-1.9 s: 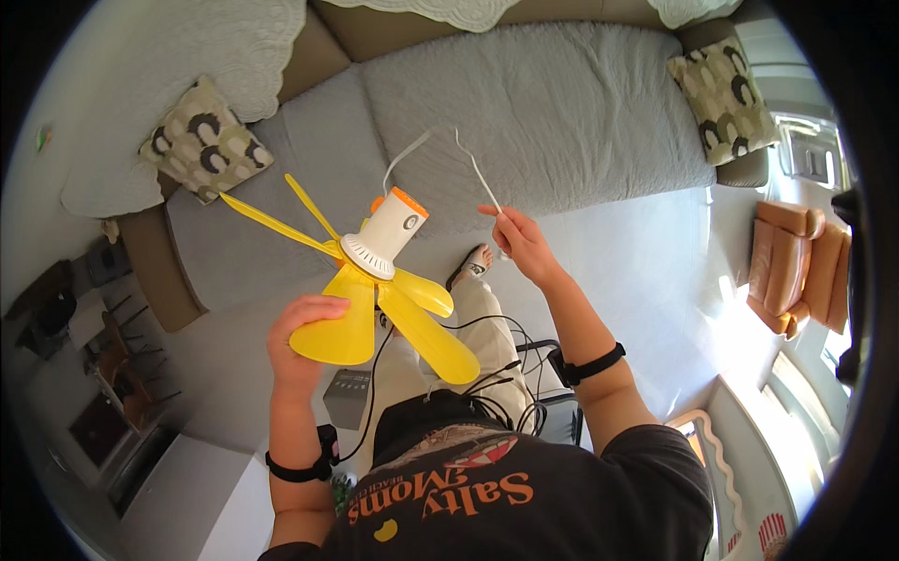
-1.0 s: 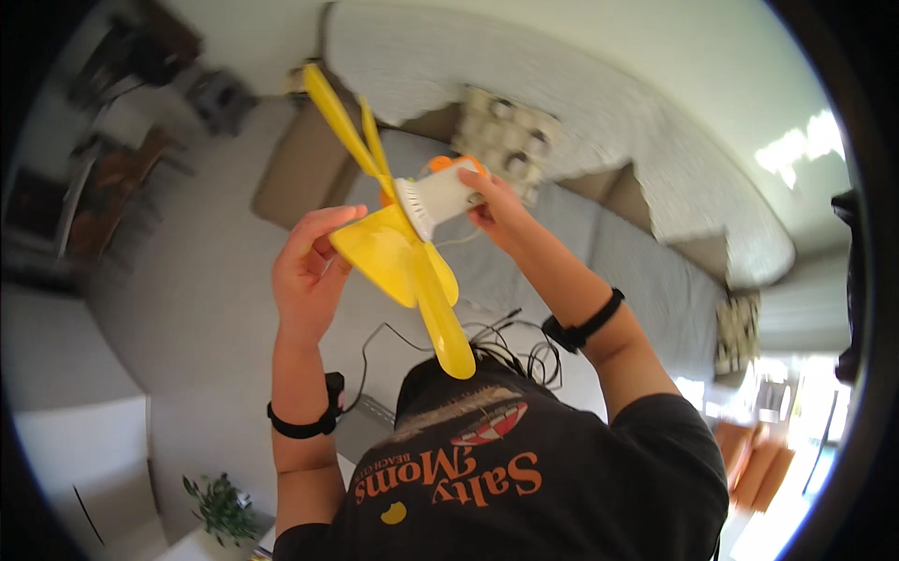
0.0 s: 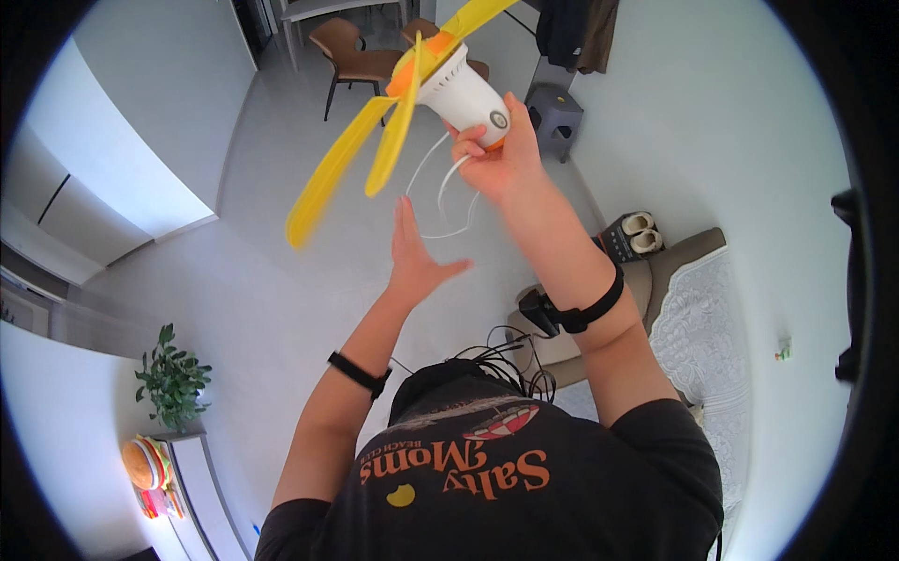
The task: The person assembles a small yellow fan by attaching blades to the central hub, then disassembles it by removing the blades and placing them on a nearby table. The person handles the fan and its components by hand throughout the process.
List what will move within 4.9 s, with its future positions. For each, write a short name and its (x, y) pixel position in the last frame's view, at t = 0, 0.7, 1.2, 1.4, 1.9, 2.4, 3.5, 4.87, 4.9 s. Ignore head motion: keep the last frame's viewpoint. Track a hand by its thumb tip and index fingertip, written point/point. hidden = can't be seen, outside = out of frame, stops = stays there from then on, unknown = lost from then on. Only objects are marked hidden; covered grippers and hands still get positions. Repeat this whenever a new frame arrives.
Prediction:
small fan with yellow blades and white cord: (442, 81) (352, 16) (289, 39) (289, 43) (279, 39) (289, 31) (346, 3) outside outside
left hand: (460, 258)/(399, 201) (285, 158)/(287, 167) (264, 43)/(263, 43) (280, 17)/(278, 21) (277, 23)/(280, 29) (294, 18)/(300, 22) outside outside outside
right hand: (507, 96)/(467, 102) (385, 17)/(366, 25) (314, 41)/(332, 36) (304, 45)/(317, 32) (280, 30)/(291, 18) (286, 30)/(301, 17) (351, 8)/(345, 13) outside outside

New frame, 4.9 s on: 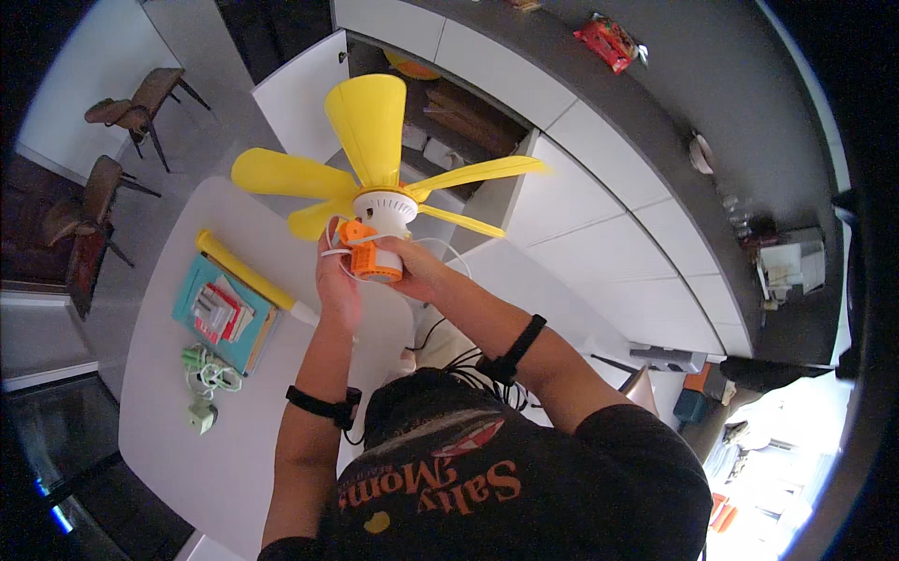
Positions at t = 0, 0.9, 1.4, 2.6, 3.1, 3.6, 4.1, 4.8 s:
small fan with yellow blades and white cord: (385, 210) (391, 135) (416, 109) (413, 79) (415, 98) (400, 154) (395, 183) (399, 176)
left hand: (335, 242)/(337, 221) (338, 277)/(334, 272) (338, 279)/(334, 277) (333, 286)/(330, 283) (333, 280)/(330, 278) (332, 279)/(329, 271) (378, 216)/(382, 213) (381, 211)/(370, 198)
right hand: (375, 240)/(364, 233) (392, 131)/(381, 139) (426, 103)/(412, 107) (433, 68)/(416, 64) (424, 90)/(410, 88) (417, 147)/(393, 156) (423, 159)/(384, 178) (431, 152)/(407, 188)

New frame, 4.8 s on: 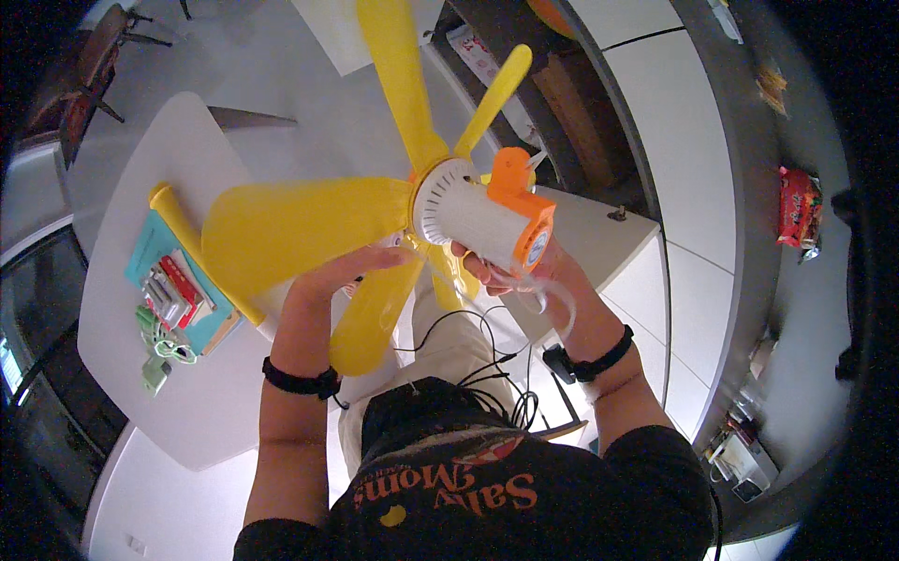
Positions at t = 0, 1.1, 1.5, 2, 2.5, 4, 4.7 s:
small fan with yellow blades and white cord: (449, 205) (417, 217) (423, 175) (485, 91) (494, 74) (558, 24) (572, 33)
left hand: (400, 255)/(394, 214) (381, 222)/(389, 223) (401, 169)/(413, 177) (317, 226)/(310, 216) (312, 243)/(307, 240) (304, 253)/(298, 251) (303, 250)/(296, 251)
right hand: (516, 195)/(454, 230) (449, 271)/(429, 218) (443, 207)/(436, 173) (506, 94)/(515, 86) (513, 78)/(519, 80) (577, 42)/(564, 39) (593, 67)/(576, 54)

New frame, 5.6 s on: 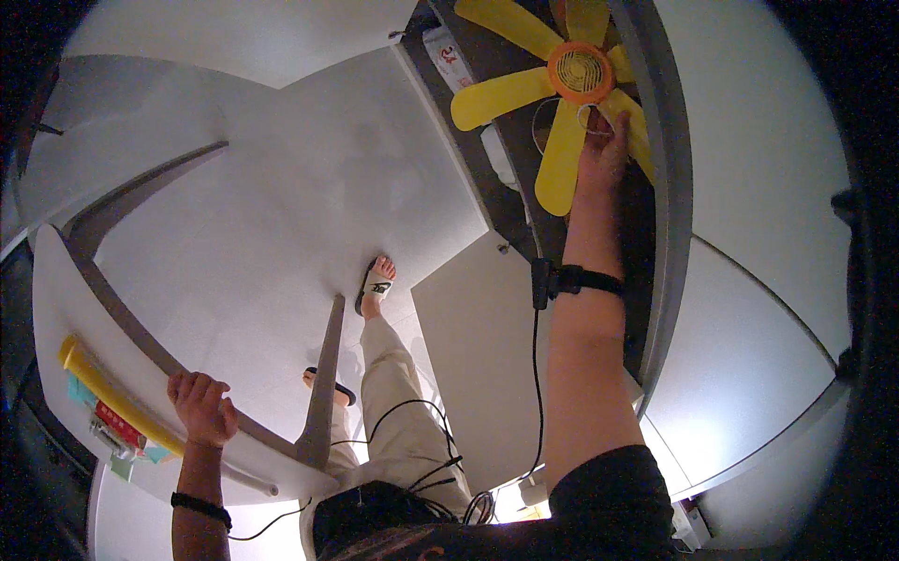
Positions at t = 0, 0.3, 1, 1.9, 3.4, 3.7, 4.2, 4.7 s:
small fan with yellow blades and white cord: (580, 73) (574, 75) (591, 87) (627, 108) (391, 201) (339, 315) (245, 522) outside
left hand: (227, 396)/(221, 391) (229, 397)/(222, 391) (228, 398)/(223, 393) (229, 403)/(223, 397) (227, 395)/(221, 389) (244, 386)/(238, 384) (277, 492)/(261, 490) (263, 546)/(249, 529)
right hand: (621, 112)/(609, 100) (616, 110)/(605, 108) (635, 129)/(618, 115) (675, 126)/(652, 109) (512, 184)/(472, 162) (434, 266)/(416, 237) outside/(274, 556) outside

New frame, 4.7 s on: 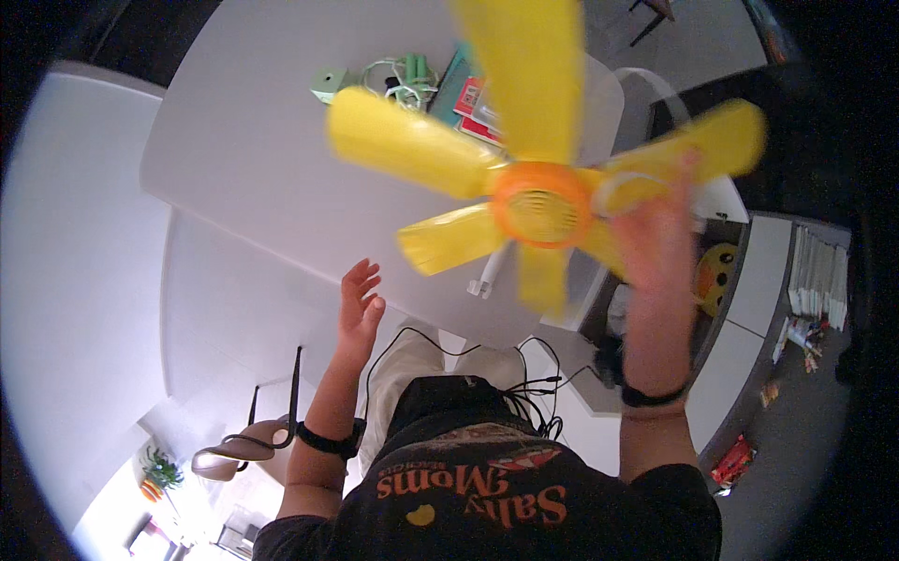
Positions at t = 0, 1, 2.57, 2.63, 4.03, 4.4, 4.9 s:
small fan with yellow blades and white cord: (541, 205) (313, 158) (273, 151) stops
white plastic bag with green contents: (618, 311) (618, 311) (618, 311) (618, 311) (613, 287) (610, 282) (557, 241)
left hand: (380, 294)/(367, 265) (341, 244)/(298, 215) (539, 222)/(547, 191) (543, 223)/(547, 192) (526, 228)/(536, 206) stops
right hand: (689, 164)/(644, 141) (401, 104)/(396, 121) (589, 309)/(597, 328) (594, 318)/(600, 337) (609, 302)/(603, 313) (596, 287)/(590, 300) (519, 236)/(518, 247)

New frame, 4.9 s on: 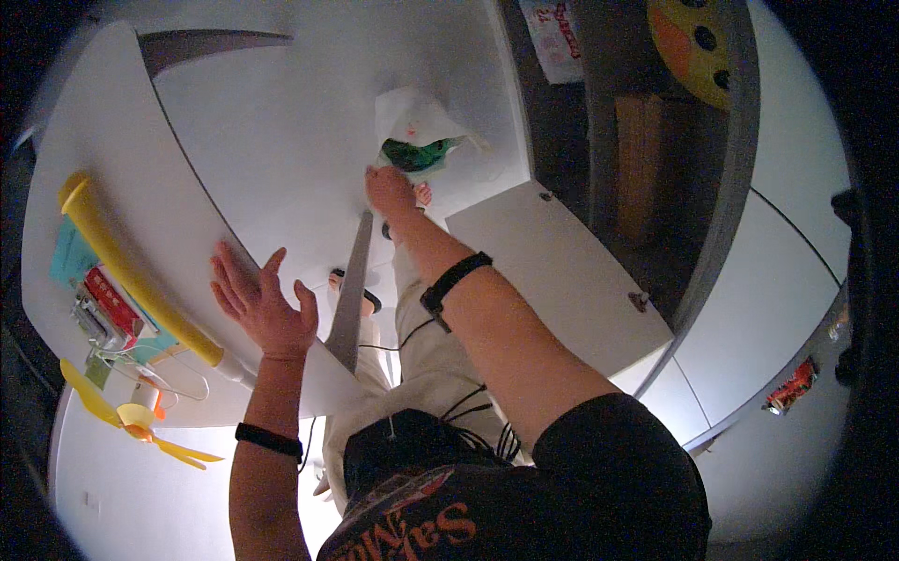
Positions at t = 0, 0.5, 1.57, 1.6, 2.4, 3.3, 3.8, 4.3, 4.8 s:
white plastic bag with green contents: (417, 133) (375, 147) (368, 147) (365, 146) (367, 144) (285, 39) outside (180, 34) (180, 34)
left hand: (293, 278)/(277, 247) (296, 283)/(279, 253) (298, 283)/(282, 253) (298, 283)/(282, 253) (306, 283)/(269, 249) (222, 160)/(153, 135) (225, 160)/(153, 135) (233, 124)/(159, 117) (161, 427)/(143, 430)
right hand: (362, 176)/(377, 181) (407, 160)/(448, 152) (333, 179)/(340, 178) (336, 175)/(335, 178) (365, 180)/(373, 184) (316, 15)/(327, 19) outside (358, 182)/(364, 162) (367, 270)/(364, 250)

